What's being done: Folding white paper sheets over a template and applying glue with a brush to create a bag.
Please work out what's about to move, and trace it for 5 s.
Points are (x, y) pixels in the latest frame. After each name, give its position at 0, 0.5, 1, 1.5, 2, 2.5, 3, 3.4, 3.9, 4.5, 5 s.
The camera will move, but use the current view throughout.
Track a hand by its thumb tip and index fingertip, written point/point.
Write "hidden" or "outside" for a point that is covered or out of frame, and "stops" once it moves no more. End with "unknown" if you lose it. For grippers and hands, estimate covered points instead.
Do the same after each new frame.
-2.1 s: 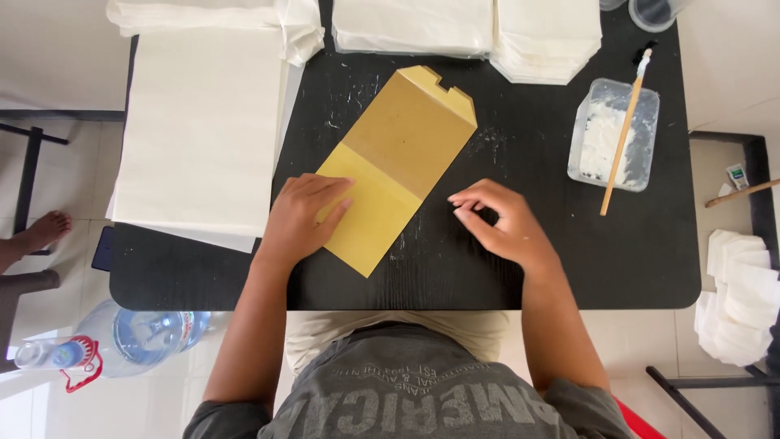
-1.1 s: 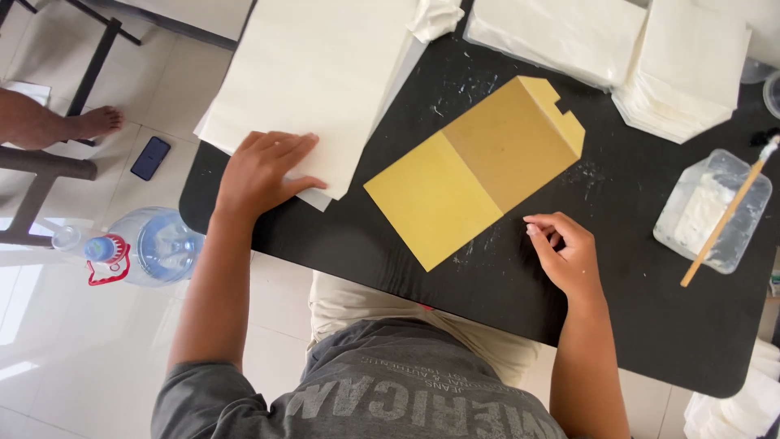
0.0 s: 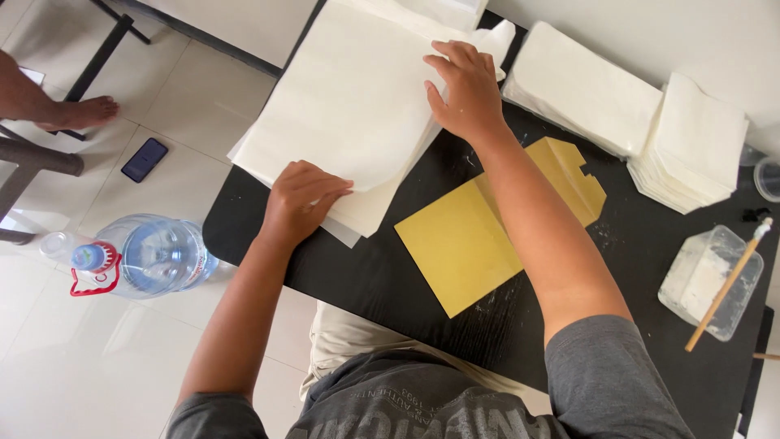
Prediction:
yellow cardboard template: (490, 229) (490, 229) (490, 229) (490, 229) (490, 229) (490, 229) (490, 229) (490, 229) (466, 260) (477, 256) (455, 172)
white paper sheet: (347, 98) (347, 103) (342, 115) (376, 159) (470, 190) (596, 170) (575, 195) (576, 201) (574, 212) (562, 204) (546, 200)
left hand: (351, 190)/(349, 188) (349, 189)/(354, 189) (330, 188)/(335, 194) (356, 233)/(361, 232) (357, 227)/(360, 231) (535, 83)/(516, 66) (531, 112)/(520, 102) (571, 125)/(561, 130) (527, 147)/(527, 138) (503, 130)/(519, 127) (434, 34)/(418, 28)
right hand: (429, 84)/(428, 61) (407, 67)/(420, 34) (410, 48)/(418, 37) (400, 231)/(391, 166) (608, 187)/(610, 181) outside/(775, 226) (712, 218)/(732, 209) (603, 213)/(628, 189) (610, 214)/(632, 188) (609, 215)/(628, 188) (574, 220)/(602, 194)

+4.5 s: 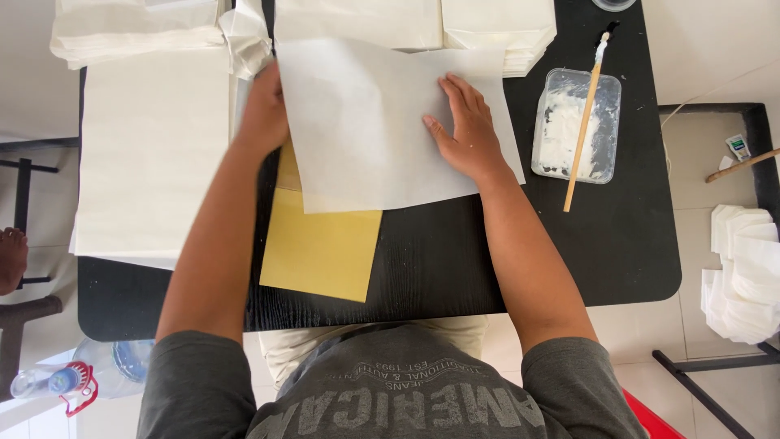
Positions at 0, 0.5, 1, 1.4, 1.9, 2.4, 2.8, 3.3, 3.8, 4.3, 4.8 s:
yellow cardboard template: (323, 222) (175, 170) (309, 177) (348, 178) (367, 194) (373, 197) (374, 197) (377, 204) stops
white paper sheet: (396, 128) (382, 132) (399, 142) (416, 145) (371, 149) stops
left hand: (281, 93)/(291, 83) (22, 66)/(12, 67) (228, 70)/(227, 68) (287, 83)/(290, 81) (318, 107)/(314, 108) (327, 110)/(322, 111) (324, 114)/(322, 116) (329, 120)/(326, 124) stops
right hand: (428, 116)/(440, 80) (404, 139)/(425, 99) (416, 126)/(433, 90) (420, 120)/(437, 85) (423, 124)/(434, 82) (431, 115)/(433, 81) (432, 124)/(434, 89) (432, 118)/(431, 85) stops

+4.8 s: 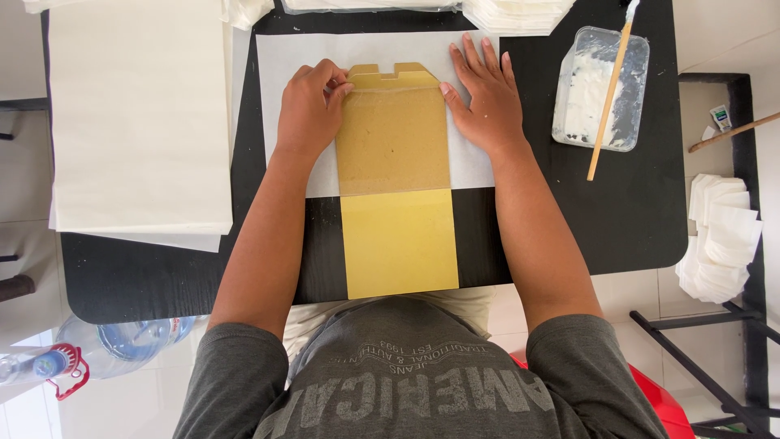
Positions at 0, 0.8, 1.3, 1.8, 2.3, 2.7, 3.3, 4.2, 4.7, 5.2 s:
yellow cardboard template: (395, 179) (397, 181) (399, 181) (397, 181) (392, 183) (384, 184) (386, 186) (412, 215) (410, 205) (415, 198)
white paper sheet: (381, 113) (384, 116) (385, 111) (372, 110) (358, 111) (352, 112) (354, 113) (381, 114) stops
left hand: (345, 86)/(342, 90) (404, 130)/(391, 81) (405, 128)/(389, 78) (406, 127)/(386, 77) (391, 118)/(389, 81) (381, 100)/(385, 59) (393, 121)/(385, 68) (465, 170)/(472, 124) (484, 97)/(470, 41) (467, 152)/(471, 106)
right hand: (447, 84)/(452, 46) (463, 77)/(487, 39) (465, 69)/(490, 30) (471, 101)/(480, 125) (408, 120)/(415, 133) (397, 121)/(403, 133) (414, 198)/(444, 149) (434, 214)/(458, 176) (435, 214)/(458, 177) (438, 203)/(460, 168)

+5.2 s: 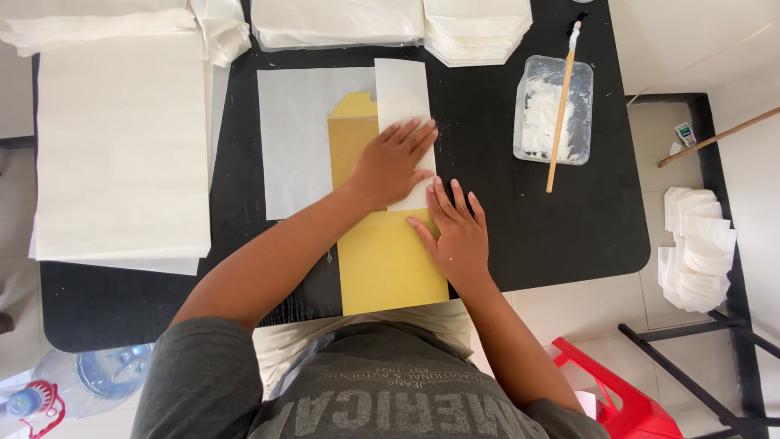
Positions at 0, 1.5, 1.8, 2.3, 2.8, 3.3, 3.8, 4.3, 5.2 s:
left hand: (434, 174)/(435, 132) (440, 127)/(433, 75) (407, 186)/(406, 142) (399, 189)/(400, 149) (397, 187)/(397, 147) (361, 173)/(350, 146) (317, 148)/(283, 106) (292, 136)/(218, 86) (292, 113)/(278, 142)
right hand: (409, 223)/(428, 189) (414, 218)/(429, 189) (410, 221)/(427, 190) (407, 146)/(414, 114) (399, 94)/(406, 60) (380, 117)/(379, 81) stops

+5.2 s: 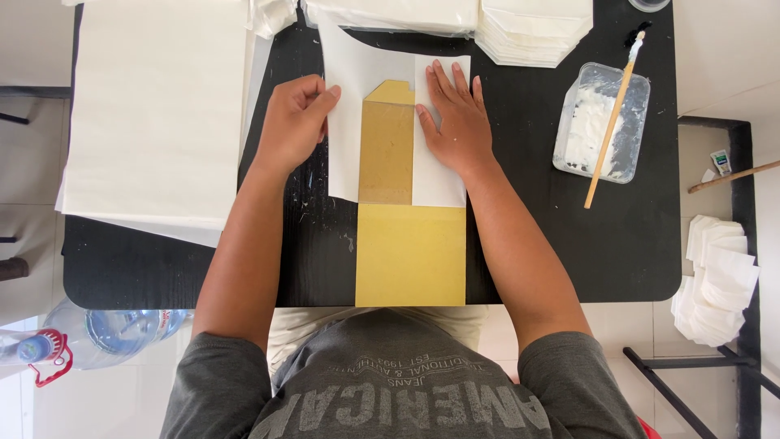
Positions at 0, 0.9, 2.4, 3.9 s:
yellow cardboard template: (407, 199) (411, 217) (407, 220) (425, 225)
white paper sheet: (397, 126) (416, 127) (413, 122) (427, 128)
left hand: (337, 91)/(319, 120) (414, 119)/(410, 134) (426, 159)/(421, 114) (446, 161)/(441, 120)
right hand: (421, 107)/(429, 68) (425, 106)/(428, 69) (369, 123)/(372, 89) (441, 201)/(456, 161)

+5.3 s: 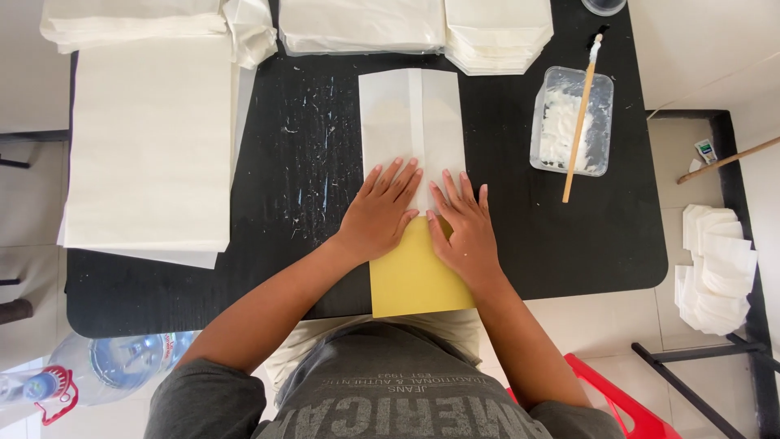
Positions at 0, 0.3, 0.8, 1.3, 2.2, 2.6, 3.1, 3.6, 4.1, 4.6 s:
left hand: (418, 212)/(422, 175) (417, 212)/(425, 177) (412, 213)/(423, 192) (394, 171)/(395, 146) (418, 206)/(416, 156) (417, 201)/(410, 148) (421, 209)/(420, 160) (420, 212)/(419, 165) (413, 169)/(422, 139) (426, 112)/(419, 70)
right hand: (429, 215)/(428, 187) (425, 220)/(427, 187) (430, 219)/(429, 194) (422, 224)/(418, 199) (414, 231)/(415, 193) (435, 211)/(441, 177) (428, 214)/(431, 181) (423, 216)/(428, 177) (421, 222)/(414, 189) (420, 218)/(415, 186)

